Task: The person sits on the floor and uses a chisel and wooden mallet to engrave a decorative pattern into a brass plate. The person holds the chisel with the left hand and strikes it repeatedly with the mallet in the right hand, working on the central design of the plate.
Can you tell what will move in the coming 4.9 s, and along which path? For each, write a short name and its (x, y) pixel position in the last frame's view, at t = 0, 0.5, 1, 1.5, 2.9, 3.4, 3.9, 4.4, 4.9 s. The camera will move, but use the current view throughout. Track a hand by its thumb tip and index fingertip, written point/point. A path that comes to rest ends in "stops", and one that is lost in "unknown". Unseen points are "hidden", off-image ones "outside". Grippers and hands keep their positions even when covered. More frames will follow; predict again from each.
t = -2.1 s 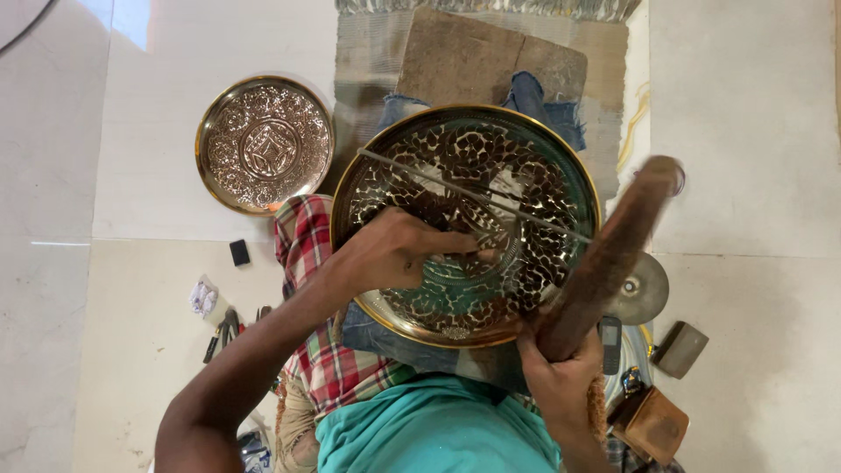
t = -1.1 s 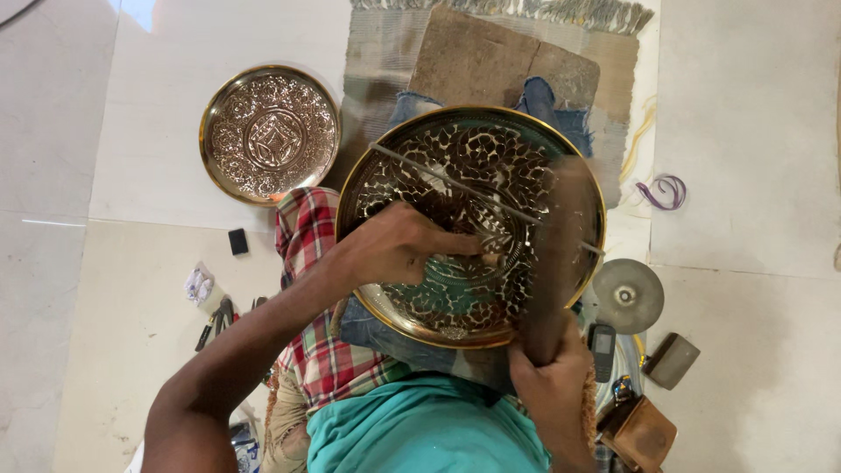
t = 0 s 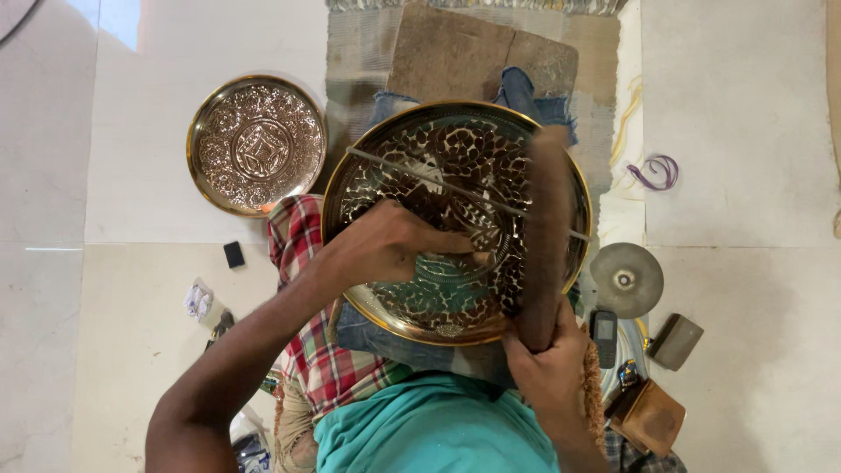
wooden mallet: (545, 239) (540, 247) (530, 241) (565, 246) (503, 263) (509, 255) (490, 226) (504, 175) (473, 204)
small metal chisel: (477, 256) (473, 248) (475, 252) (476, 258) (411, 212) (436, 233) (461, 255) (464, 246) (463, 247)
left hand: (408, 260)/(470, 244) (407, 256)/(466, 235) (409, 263)/(473, 243) (405, 260)/(471, 243) (398, 234)/(410, 201) (424, 239)/(442, 223) (423, 260)/(456, 243) (425, 261)/(459, 237) (434, 264)/(466, 229)
right hand: (513, 326)/(529, 296) (514, 329)/(531, 310) (510, 328)/(528, 309) (512, 328)/(533, 306) (485, 353)/(508, 324) (498, 352)/(522, 329) (513, 327)/(539, 294) (548, 303)/(571, 270) (559, 304)/(574, 261)

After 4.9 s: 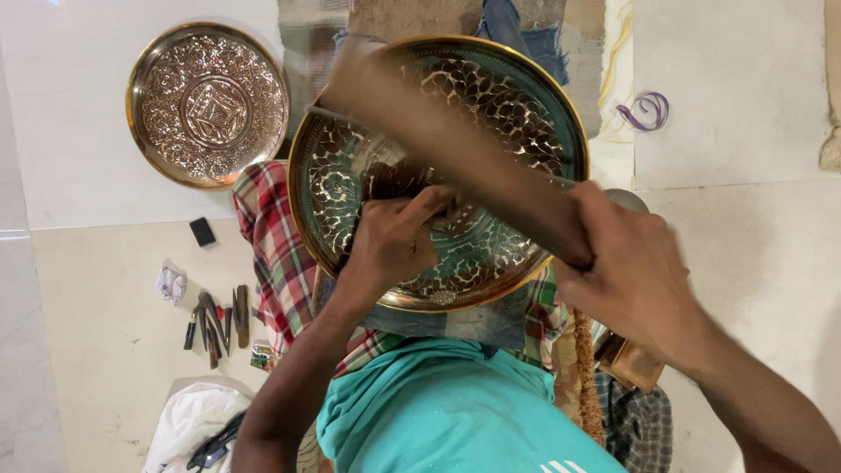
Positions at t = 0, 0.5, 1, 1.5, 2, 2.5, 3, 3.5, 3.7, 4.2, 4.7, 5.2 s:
wooden mallet: (460, 155) (493, 153) (504, 165) (573, 155) (526, 198) (611, 204) (522, 204) (606, 218) (606, 219) (531, 213) (588, 243) (554, 230)
small metal chisel: (451, 205) (470, 196) (477, 196) (490, 200) (490, 205) (497, 209) (490, 213) (497, 220) (499, 221) stops
left hand: (420, 225)/(453, 184) (427, 220)/(462, 183) (427, 220)/(469, 184) (431, 223)/(477, 189) (429, 222)/(481, 189) (430, 224)/(484, 197) (425, 229)/(484, 199) (430, 218)/(498, 207) (426, 227)/(496, 209) (432, 221)/(507, 216) (428, 220)/(501, 225) (427, 219)/(501, 220)
right hand: (558, 260)/(573, 212) (566, 255)/(581, 222) (560, 255)/(577, 228) (567, 266)/(580, 238) (557, 283)/(572, 256) (552, 289)/(571, 264) (544, 298)/(559, 265) (534, 298)/(554, 271) (532, 299)/(551, 271) (521, 304)/(543, 281) (519, 301)/(542, 278) (518, 301)/(537, 289)

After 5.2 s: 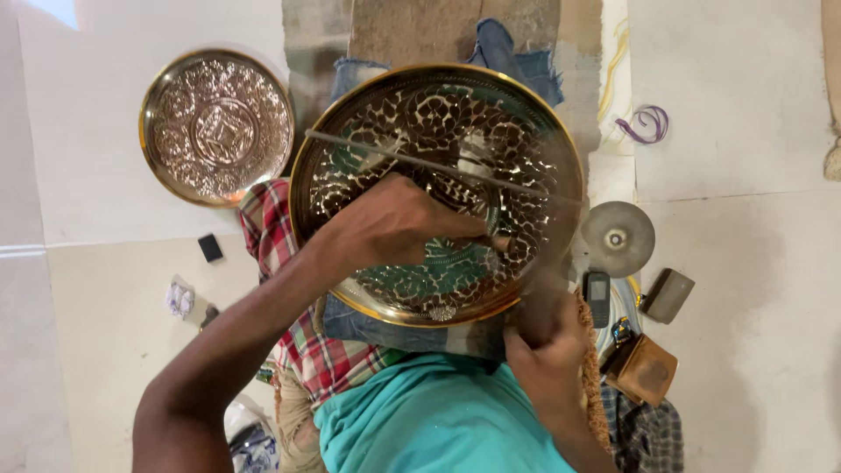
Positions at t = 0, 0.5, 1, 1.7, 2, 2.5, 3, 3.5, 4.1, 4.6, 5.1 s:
wooden mallet: (552, 243) (573, 230) (530, 224) (523, 214) (549, 200) (516, 203) (555, 212) (524, 173) (475, 180) (483, 148) (452, 148)
small metal chisel: (495, 242) (495, 239) (491, 235) (485, 225) (490, 222) (482, 221) (471, 215) (465, 217) (442, 209) (438, 202) (424, 193)
left hand: (426, 234)/(498, 234) (434, 240)/(499, 231) (420, 233)/(496, 220) (416, 228)/(477, 211) (418, 222)/(479, 206) (412, 230)/(472, 205) (406, 227)/(462, 201) (395, 232)/(454, 200) (392, 228)/(437, 193) (389, 235)/(425, 190) (386, 227)/(414, 186)
right hand: (517, 313)/(536, 302) (520, 313)/(539, 290) (514, 307)/(537, 287) (523, 303)/(542, 275) (528, 310)/(542, 284) (526, 294)/(542, 270) (526, 289)/(541, 265) (532, 289)/(545, 266) (528, 275)/(539, 248) (536, 263)/(548, 225) (543, 260)/(545, 214)

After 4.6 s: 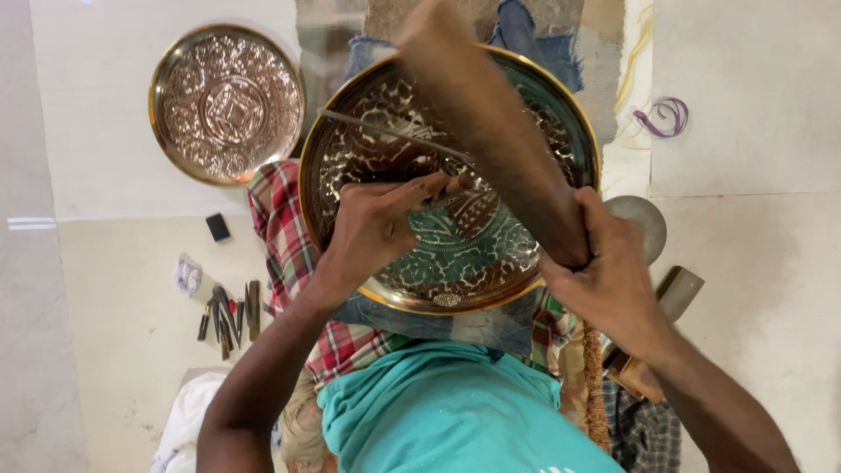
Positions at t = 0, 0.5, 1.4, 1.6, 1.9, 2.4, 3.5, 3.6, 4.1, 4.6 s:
wooden mallet: (499, 134) (468, 133) (498, 87) (456, 99) (439, 136) (425, 148) (406, 156) (403, 107) (431, 96) (432, 101)
small metal chisel: (451, 188) (437, 178) (433, 173) (435, 172) (430, 178) (425, 188) (416, 198) (424, 179) (426, 183) (431, 183)
left hand: (399, 219)/(438, 175) (396, 211)/(427, 170) (402, 214)/(414, 167) (401, 209)/(418, 165) (403, 215)/(412, 165) (402, 212)/(412, 165) (400, 208)/(403, 169) (400, 208)/(404, 172) (396, 216)/(407, 173) (397, 220)/(412, 176)
right hand: (548, 253)/(562, 215) (556, 250)/(560, 204) (557, 212)/(577, 175) (556, 213)/(560, 169) (549, 205)/(572, 171) (547, 216)/(539, 169) (532, 209)/(522, 161) (531, 203)/(532, 158) (525, 198)/(529, 158) (529, 217)/(538, 179)

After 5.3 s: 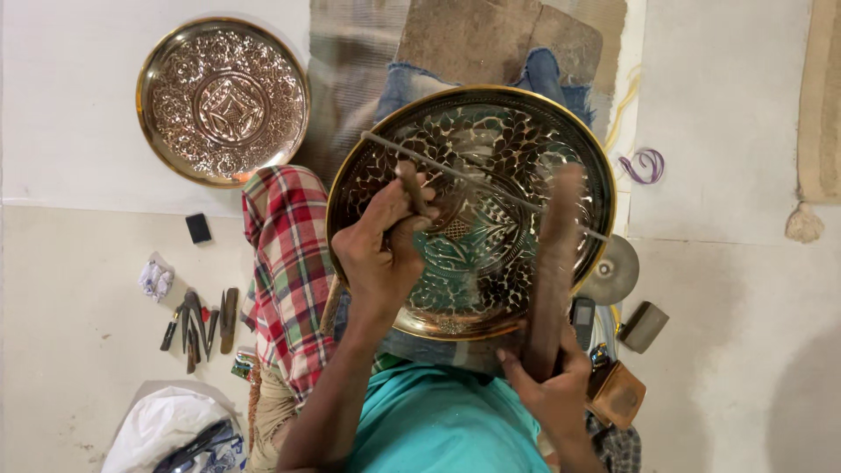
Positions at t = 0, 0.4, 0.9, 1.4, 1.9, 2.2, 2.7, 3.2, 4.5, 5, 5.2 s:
wooden mallet: (553, 272) (513, 191) (414, 202) (338, 207) (374, 211) (375, 197) (403, 207) (385, 189) (429, 190) (429, 190) (426, 198)
small metal chisel: (413, 189) (411, 210) hidden hidden hidden hidden hidden hidden (424, 230) (424, 233) (424, 237)
left hand: (408, 207)/(408, 173) (402, 222)/(409, 198) (399, 236)/(392, 210) (414, 246)/(395, 233) (407, 247)/(400, 242) (399, 236)/(392, 213) (397, 236)/(394, 208) (398, 239)/(409, 214) (399, 231)/(415, 200) (399, 235)/(412, 206) (399, 239)/(408, 208)
right hand: (503, 351)/(525, 325) (502, 296)/(528, 275) (543, 291)/(519, 220) (549, 298)/(515, 206) (561, 285)/(556, 238) (553, 278)/(541, 207) (551, 269)/(532, 198) (558, 286)/(558, 239) (566, 279)/(573, 230) (555, 282)/(559, 225) (568, 286)/(567, 242)

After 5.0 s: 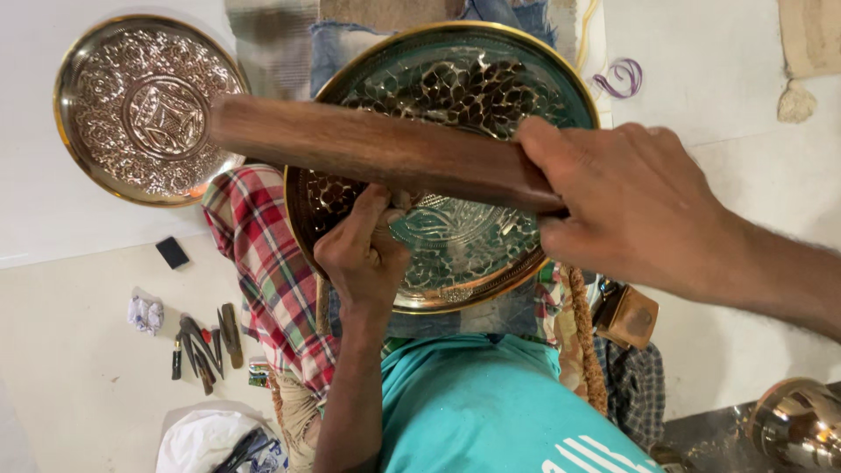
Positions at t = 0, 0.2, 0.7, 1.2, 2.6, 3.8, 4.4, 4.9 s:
wooden mallet: (390, 154) (391, 163) (385, 156) (364, 152) (386, 167) (322, 118) (600, 101) (637, 204)
small metal chisel: (399, 201) (401, 206) (401, 203) (403, 206) (398, 209) (392, 198) (341, 260) (375, 176)
left hand: (375, 209)/(379, 175) (375, 213)/(375, 178) (375, 212)/(380, 176) (375, 217)/(383, 181) (379, 209)/(385, 186) (369, 213)/(372, 185) (334, 251)/(316, 241) (392, 204)/(388, 188)
right hand: (548, 222)/(541, 159) (564, 223)/(553, 175) (547, 223)/(538, 173) (539, 226)/(536, 166) (561, 224)/(553, 184) (513, 205)/(504, 143) (551, 212)/(586, 178) (532, 294)/(551, 264)

